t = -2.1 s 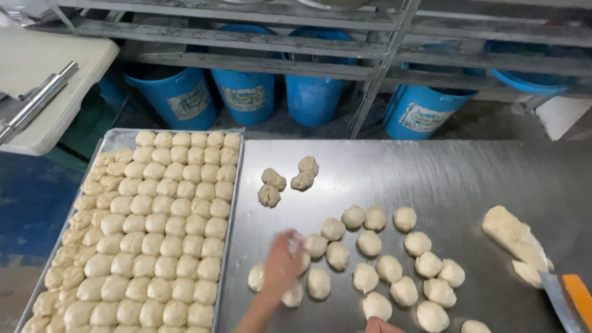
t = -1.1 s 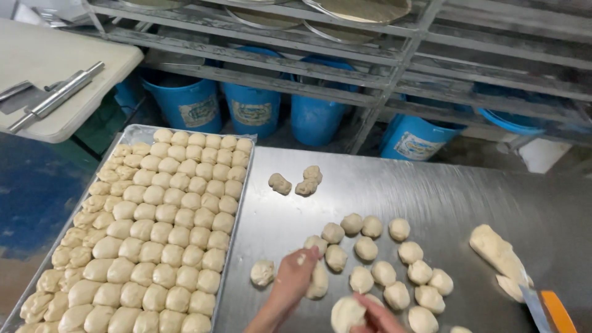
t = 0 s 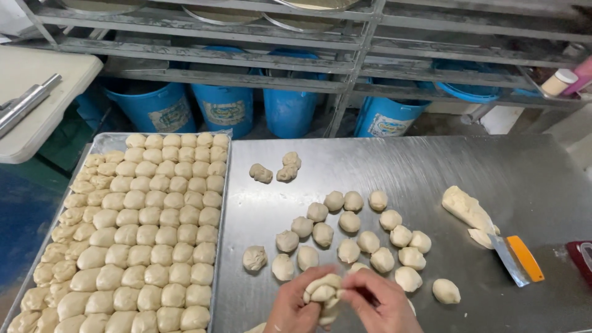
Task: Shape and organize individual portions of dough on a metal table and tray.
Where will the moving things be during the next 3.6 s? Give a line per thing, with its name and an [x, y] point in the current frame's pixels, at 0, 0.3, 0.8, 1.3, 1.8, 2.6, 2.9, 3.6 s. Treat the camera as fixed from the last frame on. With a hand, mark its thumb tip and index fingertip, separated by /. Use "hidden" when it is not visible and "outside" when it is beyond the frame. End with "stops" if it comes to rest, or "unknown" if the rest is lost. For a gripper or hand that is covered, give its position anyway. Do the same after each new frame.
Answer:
rough dough portion: [324, 292] [322, 291] [332, 289] [329, 280] [341, 286] [340, 277] [343, 288] [326, 307]
left hand: [314, 303]/[332, 261] [312, 304]/[318, 247] [319, 305]/[336, 248] [319, 302]/[318, 253] [321, 292]/[337, 261] [323, 286]/[330, 256] [326, 294]/[327, 243] [306, 275]/[332, 291]
right hand: [344, 300]/[347, 283] [341, 310]/[341, 280] [346, 302]/[342, 274] [351, 290]/[351, 277] [345, 305]/[348, 276] [342, 301]/[345, 280] [341, 300]/[344, 273] [345, 318]/[340, 299]

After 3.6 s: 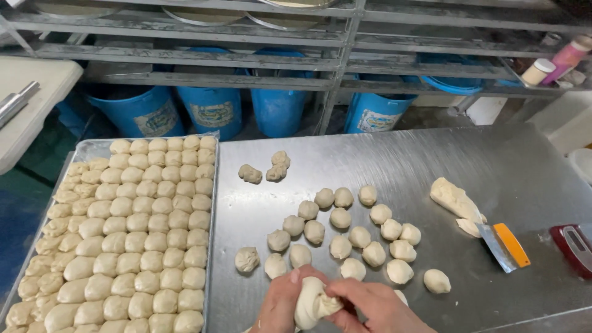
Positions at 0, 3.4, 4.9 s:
rough dough portion: [314, 302] [231, 215] [231, 215]
rough dough portion: [250, 174] [308, 256] [315, 305]
left hand: [295, 272]/[322, 286] [305, 243]/[311, 247] [302, 314]/[316, 287]

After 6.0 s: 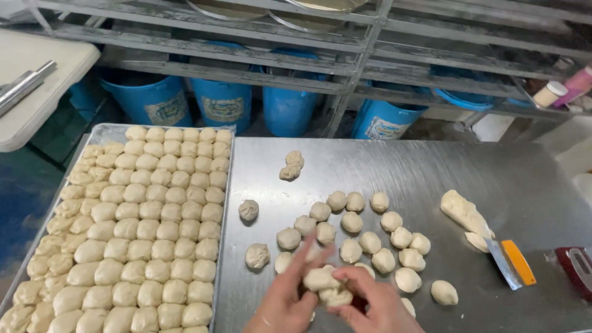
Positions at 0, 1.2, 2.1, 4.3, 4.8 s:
rough dough portion: [328, 286] [346, 329] [313, 332] [305, 241] [305, 241]
rough dough portion: [290, 172] [290, 172] [290, 172] [290, 172] [306, 172]
left hand: [309, 298]/[323, 248] [320, 325]/[334, 290] [301, 290]/[319, 311] [319, 270]/[311, 255] [300, 174]/[294, 174]
right hand: [337, 310]/[339, 281] [366, 316]/[357, 291] [327, 332]/[325, 309] unknown

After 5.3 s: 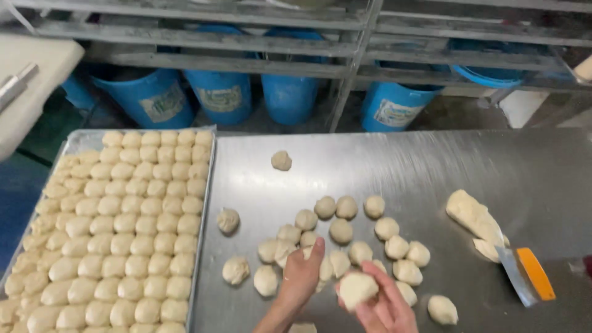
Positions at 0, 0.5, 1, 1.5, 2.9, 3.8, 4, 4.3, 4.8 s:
rough dough portion: [321, 265] [281, 306] [289, 323] outside [287, 323] outside outside [273, 323] [278, 332]
left hand: [322, 244]/[327, 264] [278, 306]/[291, 280] outside/[286, 300] outside/[288, 320] outside/[281, 304] outside outside outside/[264, 319] outside/[277, 330]
right hand: [356, 311]/[359, 274] outside/[329, 289] outside/[313, 308] outside/[317, 328] outside/[296, 326] outside outside outside outside/[281, 318]

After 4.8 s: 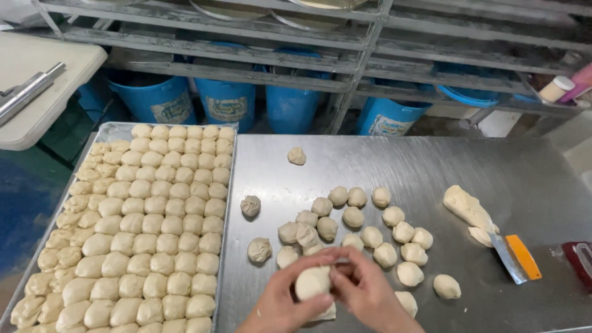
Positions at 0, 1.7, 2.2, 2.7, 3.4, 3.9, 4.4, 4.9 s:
rough dough portion: [314, 284] [282, 208] stops
rough dough portion: [296, 156] [296, 156] [300, 146] [333, 210] [313, 245] [318, 257] [294, 266] [256, 281]
flat dough scrap: [324, 313] [324, 313] [324, 313] [324, 313] [324, 313] [324, 313] [324, 313] [285, 329]
left hand: [326, 294]/[329, 259] [292, 292]/[290, 291] [299, 156]/[294, 155] [319, 200]/[317, 208] [314, 259]/[313, 243] [316, 260]/[315, 248] [295, 269]/[296, 253] [254, 289]/[257, 276]

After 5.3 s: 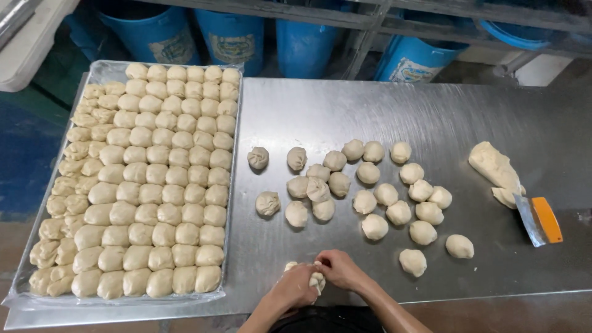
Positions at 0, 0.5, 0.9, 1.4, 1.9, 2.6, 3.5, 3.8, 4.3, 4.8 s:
rough dough portion: [310, 277] [314, 261] [313, 244] [313, 266] [315, 250] [333, 252] [337, 250] [344, 234] [342, 233] [336, 264]
flat dough scrap: [300, 277] [306, 276] [311, 275] [318, 281] hidden hidden hidden hidden hidden hidden
left hand: [315, 289]/[323, 276] [311, 263]/[322, 257] [311, 240]/[319, 231] [317, 273]/[319, 262] [315, 248]/[325, 237] [334, 254]/[343, 237] [321, 253]/[346, 211] [338, 251]/[342, 213] [330, 255]/[333, 201] [320, 269]/[337, 237]
right hand: [317, 267]/[316, 262] [333, 267]/[330, 249] [345, 258]/[343, 243] [326, 260]/[323, 256] [322, 278]/[325, 242] [350, 262]/[350, 246] [349, 264]/[349, 238] [354, 251]/[365, 236] [346, 248]/[354, 233] [365, 269]/[359, 249]

